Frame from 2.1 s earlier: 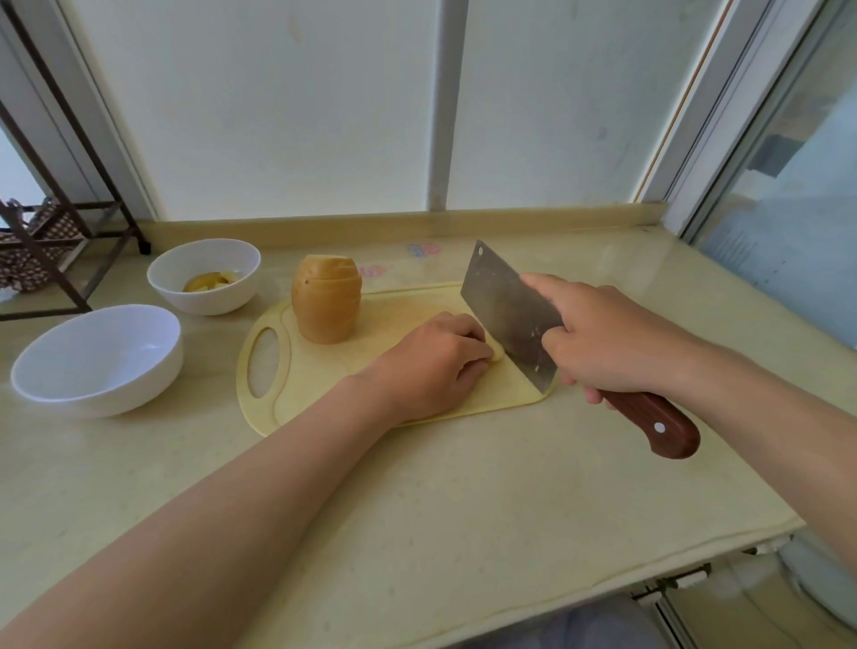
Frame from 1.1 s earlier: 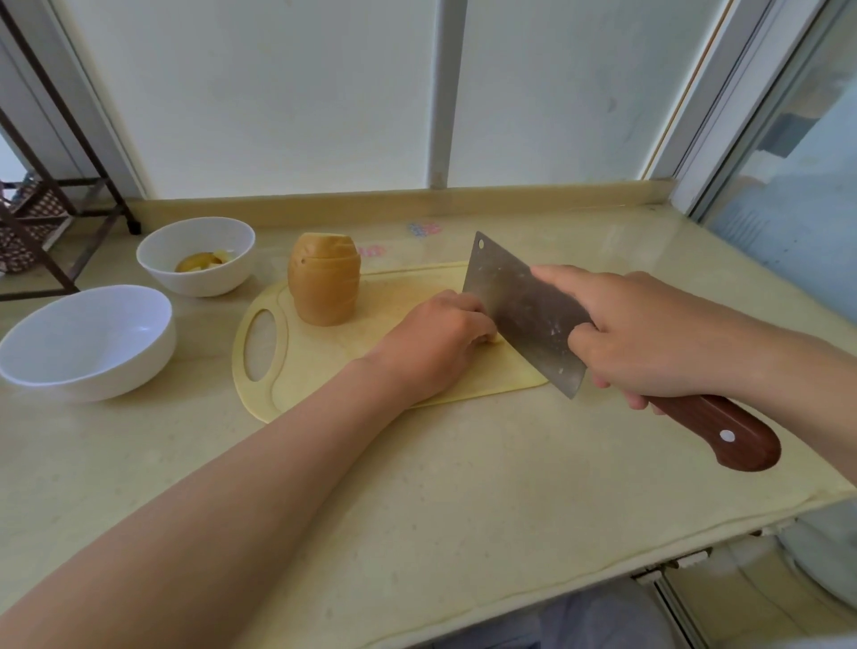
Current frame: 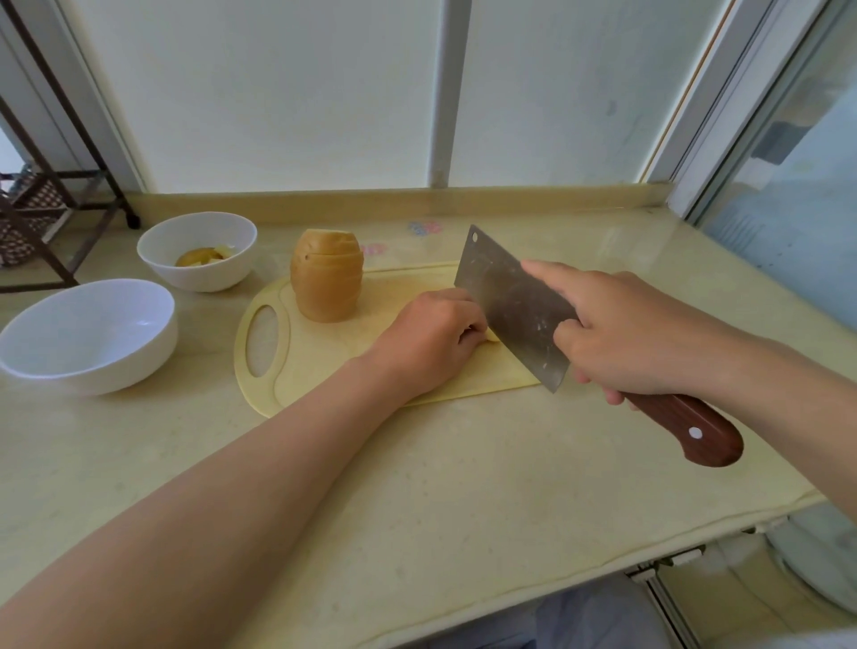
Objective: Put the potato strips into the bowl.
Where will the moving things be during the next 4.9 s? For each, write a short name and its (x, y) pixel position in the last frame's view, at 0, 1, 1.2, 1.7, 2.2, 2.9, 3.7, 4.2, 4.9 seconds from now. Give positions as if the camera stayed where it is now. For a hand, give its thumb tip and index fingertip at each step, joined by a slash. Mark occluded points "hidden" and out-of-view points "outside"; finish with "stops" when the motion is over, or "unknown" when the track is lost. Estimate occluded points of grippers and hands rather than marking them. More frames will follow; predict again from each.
cleaver with wooden handle: (536, 316) (542, 325) (510, 303) (550, 277) (564, 296) (515, 279) (526, 294) (529, 296) (533, 296)
left hand: (480, 331)/(481, 336) (477, 330)/(479, 336) (478, 330)/(479, 337) (468, 327)/(470, 332) (480, 325)/(480, 289) (480, 336)/(484, 301) (489, 332)/(479, 317) (505, 343)/(485, 318) (487, 327)/(483, 302)
right hand: (563, 318)/(516, 250) (569, 325)/(509, 259) (535, 309)/(492, 244) (581, 289)/(554, 233) (592, 307)/(568, 249) (546, 293)/(510, 236) (554, 306)/(524, 241) (558, 306)/(527, 242) (562, 306)/(533, 241)

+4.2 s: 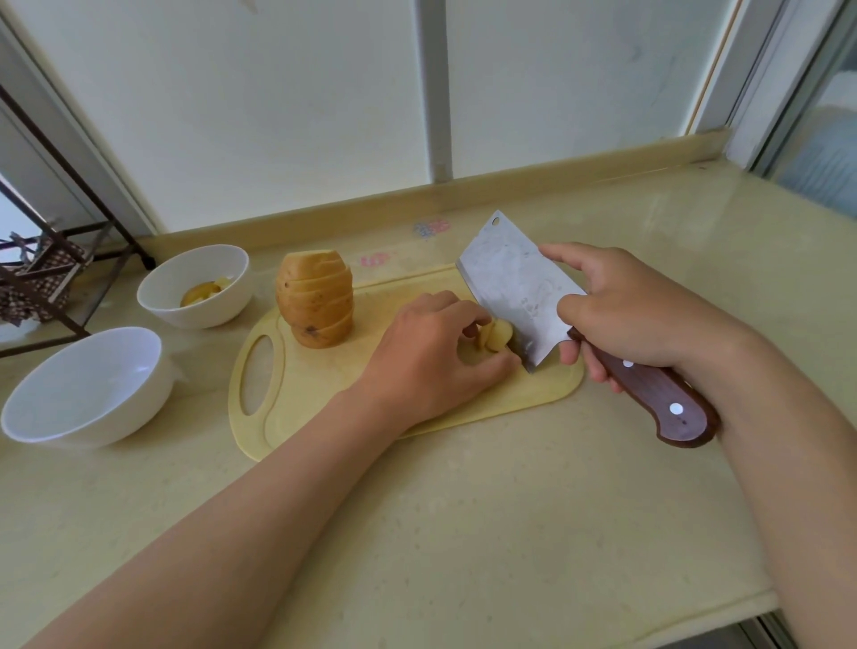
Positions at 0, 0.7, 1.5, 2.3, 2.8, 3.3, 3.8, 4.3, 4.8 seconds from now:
cleaver with wooden handle: (538, 297) (543, 297) (555, 292) (563, 288) (545, 297) (534, 308) (528, 318) (524, 278) (592, 319)
left hand: (512, 356)/(490, 328) (492, 338)/(487, 309) (493, 338)/(486, 312) (482, 328)/(477, 309) (483, 331)/(488, 317) (479, 334)/(482, 338) (474, 331)/(482, 341) (470, 334)/(475, 343) (479, 333)/(476, 317)
right hand: (572, 307)/(532, 233) (578, 306)/(539, 232) (590, 302)/(548, 227) (602, 299)/(556, 223) (583, 303)/(538, 223) (565, 307)/(517, 225) (557, 319)/(509, 240) (557, 291)/(519, 210) (625, 333)/(601, 263)

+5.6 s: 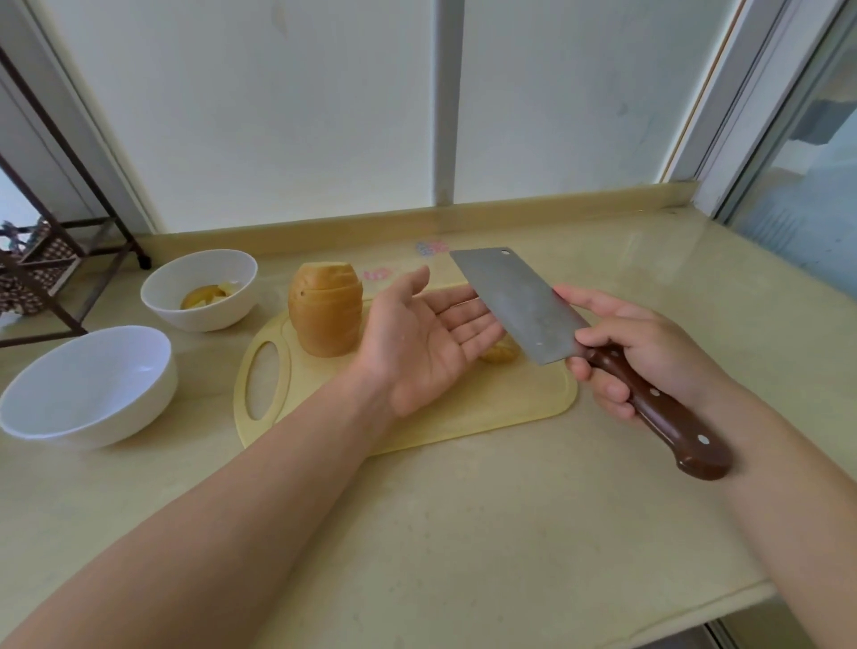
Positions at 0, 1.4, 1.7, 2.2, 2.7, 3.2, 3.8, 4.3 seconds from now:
cleaver with wooden handle: (545, 318) (540, 368) (539, 368) (547, 353) (500, 333) (370, 299) (255, 290) (295, 282)
small potato slice cut into strips: (498, 352) (495, 351) (498, 350) (498, 334) (451, 315) (322, 280) (214, 266) (206, 298)
left hand: (435, 273)/(490, 292) (486, 347)/(489, 323) (477, 339)/(486, 319) (445, 330)/(485, 301) (350, 265)/(415, 224) (99, 221)/(152, 195) (231, 275)/(233, 254) (197, 256)/(201, 254)
right hand: (574, 335)/(544, 289) (565, 373)/(537, 309) (566, 373)/(539, 314) (575, 360)/(548, 306) (529, 340)/(499, 286) (400, 300)/(363, 244) (269, 287)/(255, 238) (317, 280)/(305, 234)

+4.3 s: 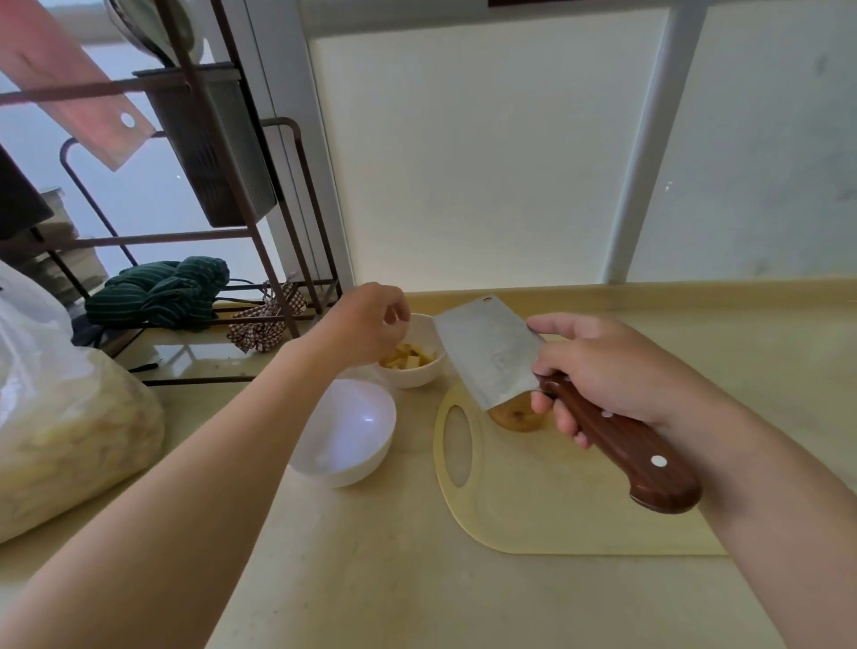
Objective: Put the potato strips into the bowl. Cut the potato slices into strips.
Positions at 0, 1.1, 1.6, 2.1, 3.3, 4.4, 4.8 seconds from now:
cleaver with wooden handle: (509, 361) (681, 350) (723, 341) (729, 375) (728, 412) (747, 430) (781, 459)
round potato slice cut into strips: hidden (534, 349) (639, 401) (627, 440) (693, 449) (690, 458) (690, 457)
left hand: (407, 322)/(411, 320) (542, 350)/(548, 336) (618, 387)/(628, 377) (616, 458)/(620, 427) (681, 464)/(692, 462) (677, 461)/(671, 465) (671, 459)/(669, 465)
right hand: (537, 364)/(519, 317) (721, 369)/(697, 312) (763, 366)/(731, 304) (774, 384)/(728, 315) (768, 423)/(713, 379) (792, 453)/(712, 343) (835, 479)/(737, 364)

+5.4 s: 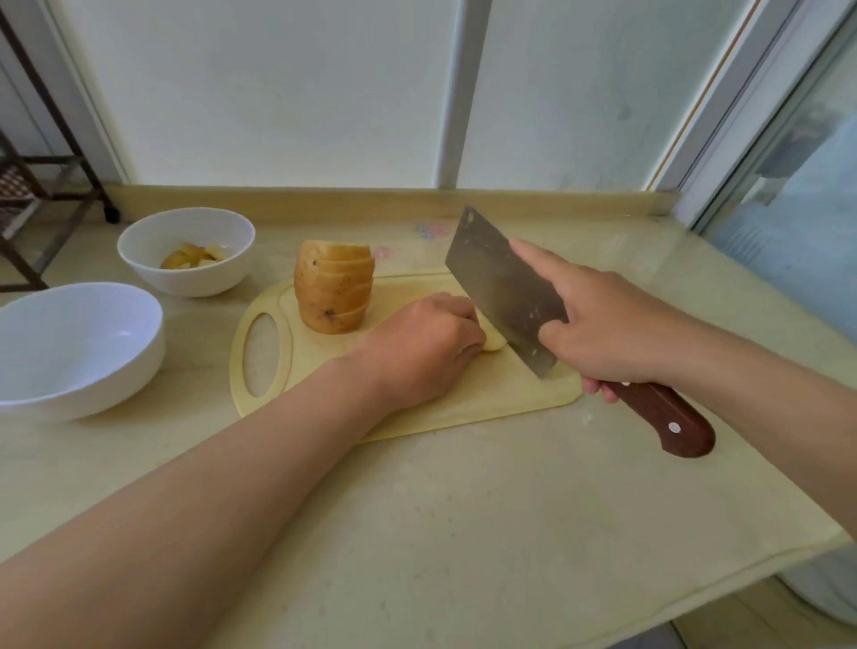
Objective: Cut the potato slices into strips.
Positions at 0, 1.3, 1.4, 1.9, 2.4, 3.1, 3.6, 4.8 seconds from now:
cleaver with wooden handle: (522, 300) (516, 316) (519, 321) (481, 288) (514, 323) (524, 286) (536, 294) (556, 280)
round potato slice cut into strips: (490, 337) (480, 343) (481, 345) (479, 343) (475, 345) (474, 343) (467, 329) (459, 300)
left hand: (477, 343)/(472, 351) (464, 338)/(462, 350) (462, 337)/(460, 350) (461, 338)/(455, 349) (464, 335)/(461, 345) (458, 336)/(455, 347) (446, 307)/(455, 306) (468, 292)/(487, 284)
right hand: (550, 319)/(505, 226) (550, 339)/(495, 241) (553, 347)/(495, 249) (514, 311)/(468, 217) (540, 341)/(492, 243) (556, 309)/(524, 215) (559, 317)/(535, 259) (571, 302)/(566, 244)

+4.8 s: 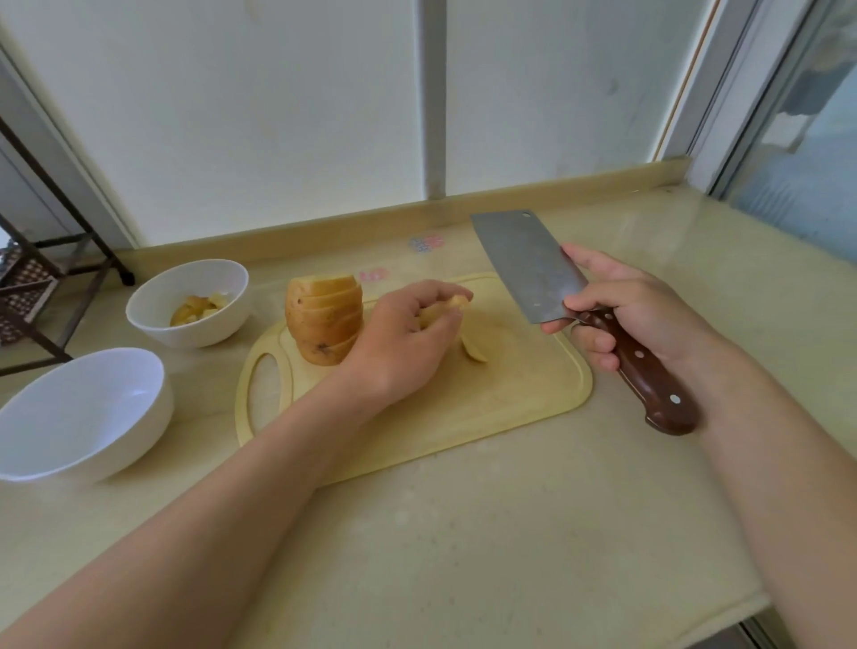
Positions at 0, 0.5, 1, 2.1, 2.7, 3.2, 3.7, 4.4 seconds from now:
cleaver with wooden handle: (546, 281) (545, 282) (543, 299) (569, 348) (537, 325) (534, 327) (526, 324) (531, 340)
round potato slice cut into strips: (447, 316) (446, 349) (455, 353) (465, 360) (481, 351) (471, 354) (476, 352) (481, 355)
left hand: (455, 307)/(473, 296) (422, 360)/(460, 311) (445, 358)/(459, 331) (458, 371)/(470, 325) (482, 360)/(466, 331) (469, 360)/(460, 320) (469, 356)/(464, 345) (475, 360)/(478, 347)
right hand: (566, 302)/(551, 243) (566, 307)/(549, 244) (565, 326)/(532, 253) (597, 359)/(541, 264) (564, 338)/(512, 249) (565, 341)/(511, 253) (557, 334)/(499, 252) (566, 347)/(501, 255)

